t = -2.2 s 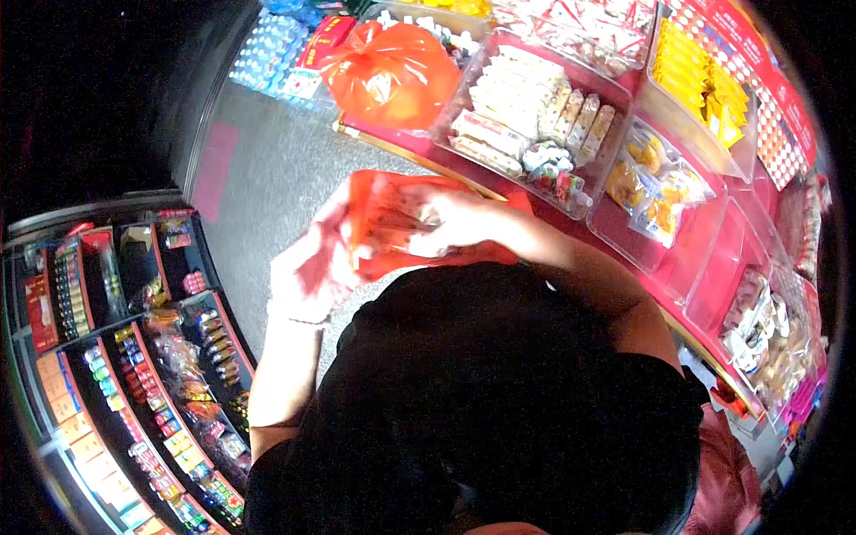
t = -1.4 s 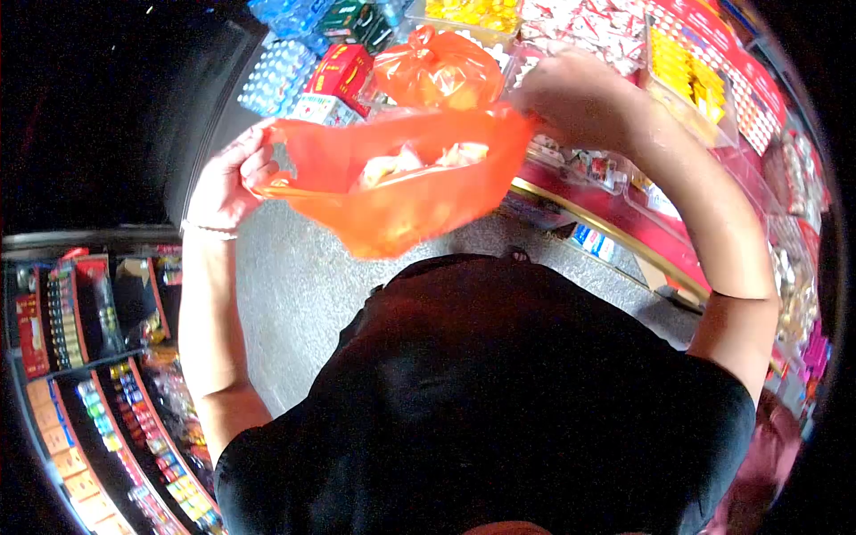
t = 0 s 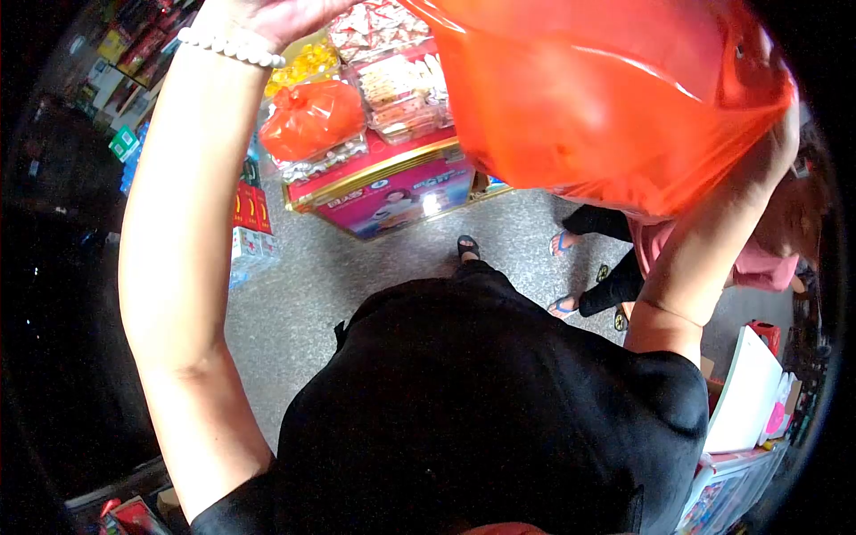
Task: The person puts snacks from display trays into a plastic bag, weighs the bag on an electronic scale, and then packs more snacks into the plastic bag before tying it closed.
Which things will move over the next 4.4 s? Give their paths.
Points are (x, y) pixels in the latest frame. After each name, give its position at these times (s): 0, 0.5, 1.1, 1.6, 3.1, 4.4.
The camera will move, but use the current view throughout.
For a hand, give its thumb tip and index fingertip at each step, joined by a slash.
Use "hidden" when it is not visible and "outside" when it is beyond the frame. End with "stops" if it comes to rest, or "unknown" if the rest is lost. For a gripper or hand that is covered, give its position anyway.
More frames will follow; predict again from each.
open red plastic bag of wrapped snacks: (602, 100) (425, 87) outside (330, 6) (177, 67) (201, 22)
left hand: outside (151, 40)/outside (140, 73)/(174, 35) (111, 14)/outside (128, 59)/(143, 52) (159, 11)/(190, 4)

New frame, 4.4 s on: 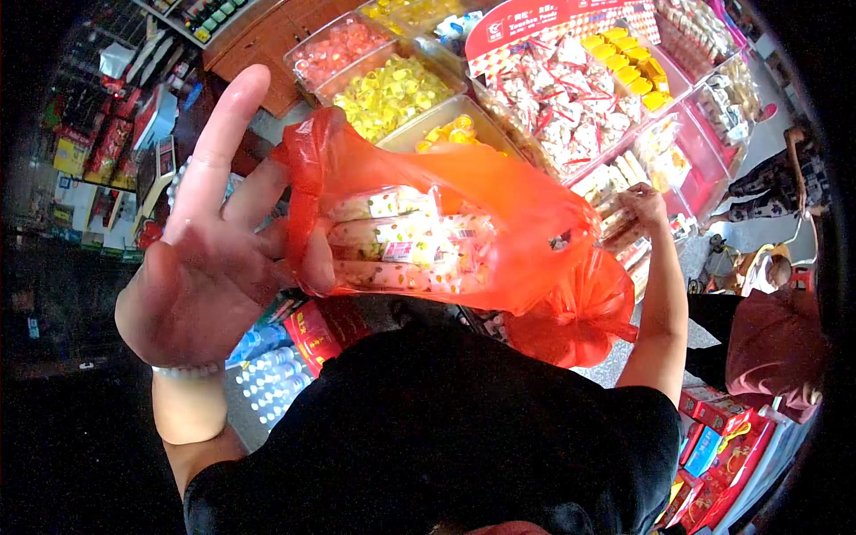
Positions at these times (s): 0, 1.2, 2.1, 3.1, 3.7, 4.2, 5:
open red plastic bag of wrapped snacks: (435, 227) (205, 149) (173, 100) (122, 171) (130, 168) stops
left hand: (131, 248)/(261, 101) (99, 133)/(148, 93) (118, 126)/(120, 122) (90, 172)/(90, 175) (105, 174)/(106, 187) (224, 139)/(228, 145) (244, 140)/(250, 145)
right hand: (623, 195)/(627, 194) (244, 132)/(235, 96) (161, 49)/(160, 52) (103, 153)/(103, 156) (117, 137)/(119, 140) (173, 144)/(168, 144) (173, 144)/(169, 145)

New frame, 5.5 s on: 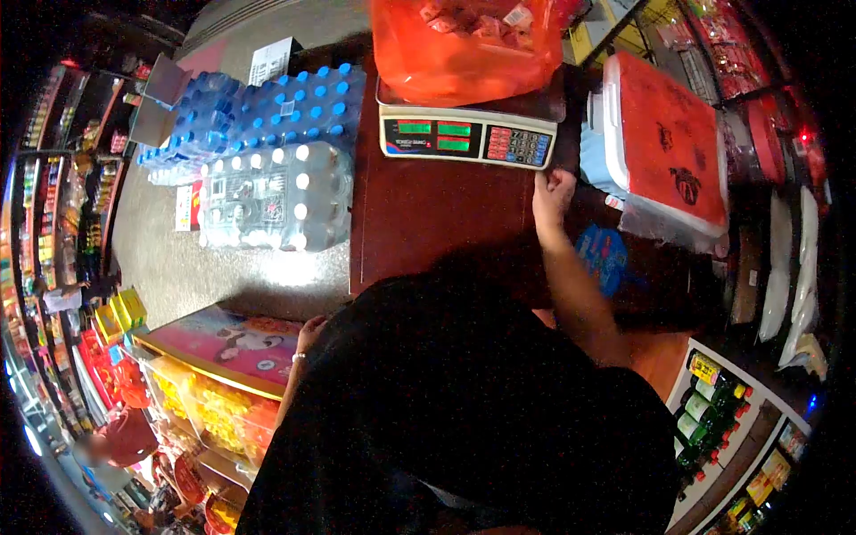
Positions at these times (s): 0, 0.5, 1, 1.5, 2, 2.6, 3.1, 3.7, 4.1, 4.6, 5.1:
open red plastic bag of wrapped snacks: (468, 44) (468, 44) (468, 44) (468, 44) (386, 12) (87, 338) (134, 348) (130, 411) (153, 415) stops
left hand: (324, 321)/(323, 318) (332, 317)/(330, 313) (331, 328)/(329, 322) (299, 333)/(298, 328) (247, 332)/(244, 323) (113, 380)/(109, 374) (117, 396)/(123, 401) (109, 448)/(106, 449) (134, 454)/(134, 455) (126, 428)/(128, 430) (128, 435)/(128, 437)
right hand: (534, 173)/(544, 171) (490, 228)/(491, 224) (653, 48)/(646, 42) outside unknown

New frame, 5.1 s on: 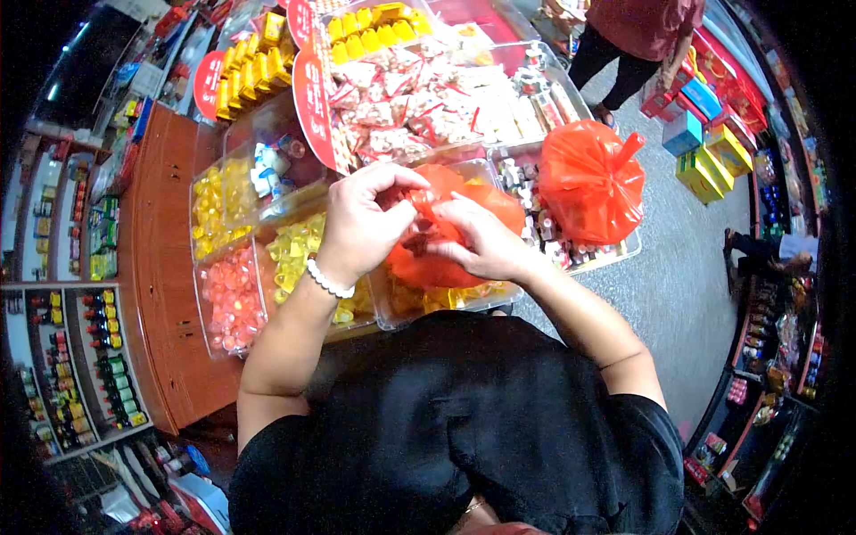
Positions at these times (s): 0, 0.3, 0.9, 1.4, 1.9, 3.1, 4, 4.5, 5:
open red plastic bag of wrapped snacks: (452, 230) (444, 220) (452, 210) (443, 226) (447, 245) (429, 257) (426, 226) (411, 219) (425, 220)
knotted full red plastic bag: (593, 182) (593, 182) (593, 182) (597, 183) (439, 82) (388, 211) (422, 188) (419, 182) (440, 199)
left hand: (419, 198)/(421, 186) (395, 210)/(413, 185) (434, 174)/(439, 152) (332, 253)/(343, 247) (307, 197)/(325, 171) (306, 224)/(295, 201) (353, 210)/(348, 177) (333, 214)/(332, 187) (354, 246)/(347, 208)
right hand: (440, 235)/(427, 214) (464, 167)/(452, 172) (496, 205)/(500, 149) (629, 152)/(627, 141) (547, 38)/(522, 20) (415, 177)/(395, 160) (458, 141)/(429, 111) (509, 191)/(520, 191) (534, 181)/(533, 181)

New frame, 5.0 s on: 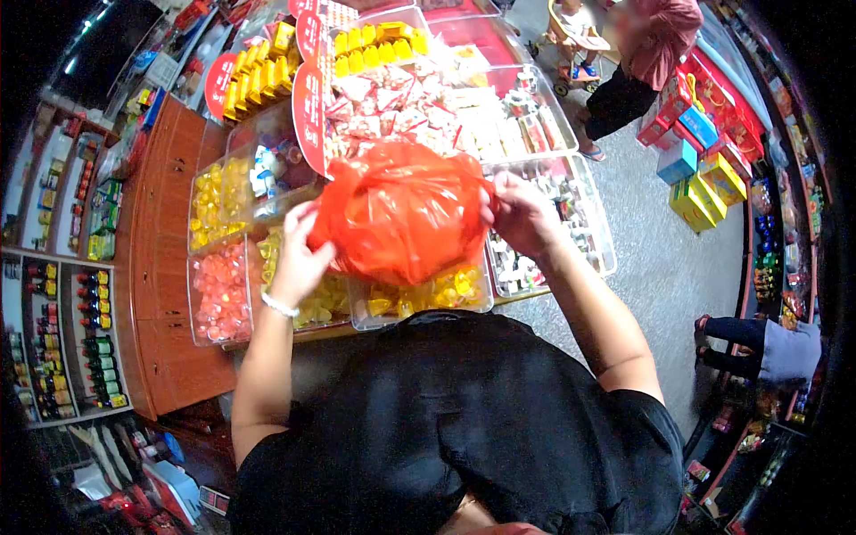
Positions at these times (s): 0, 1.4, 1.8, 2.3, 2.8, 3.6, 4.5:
open red plastic bag of wrapped snacks: (401, 227) (386, 274) (372, 271) (406, 279) (443, 276) (431, 281) (392, 276)
left hand: (330, 244)/(327, 208) (347, 284)/(309, 235) (291, 241)/(289, 224) (392, 183)/(401, 169) (400, 227)/(410, 184) (390, 198)/(407, 176) (344, 210)/(357, 211)
right hand: (494, 191)/(494, 192) (448, 236)/(449, 220) (453, 175)/(430, 174) (409, 219)/(378, 178) (431, 182)/(422, 213) (417, 233)/(419, 225) (423, 243)/(409, 224)

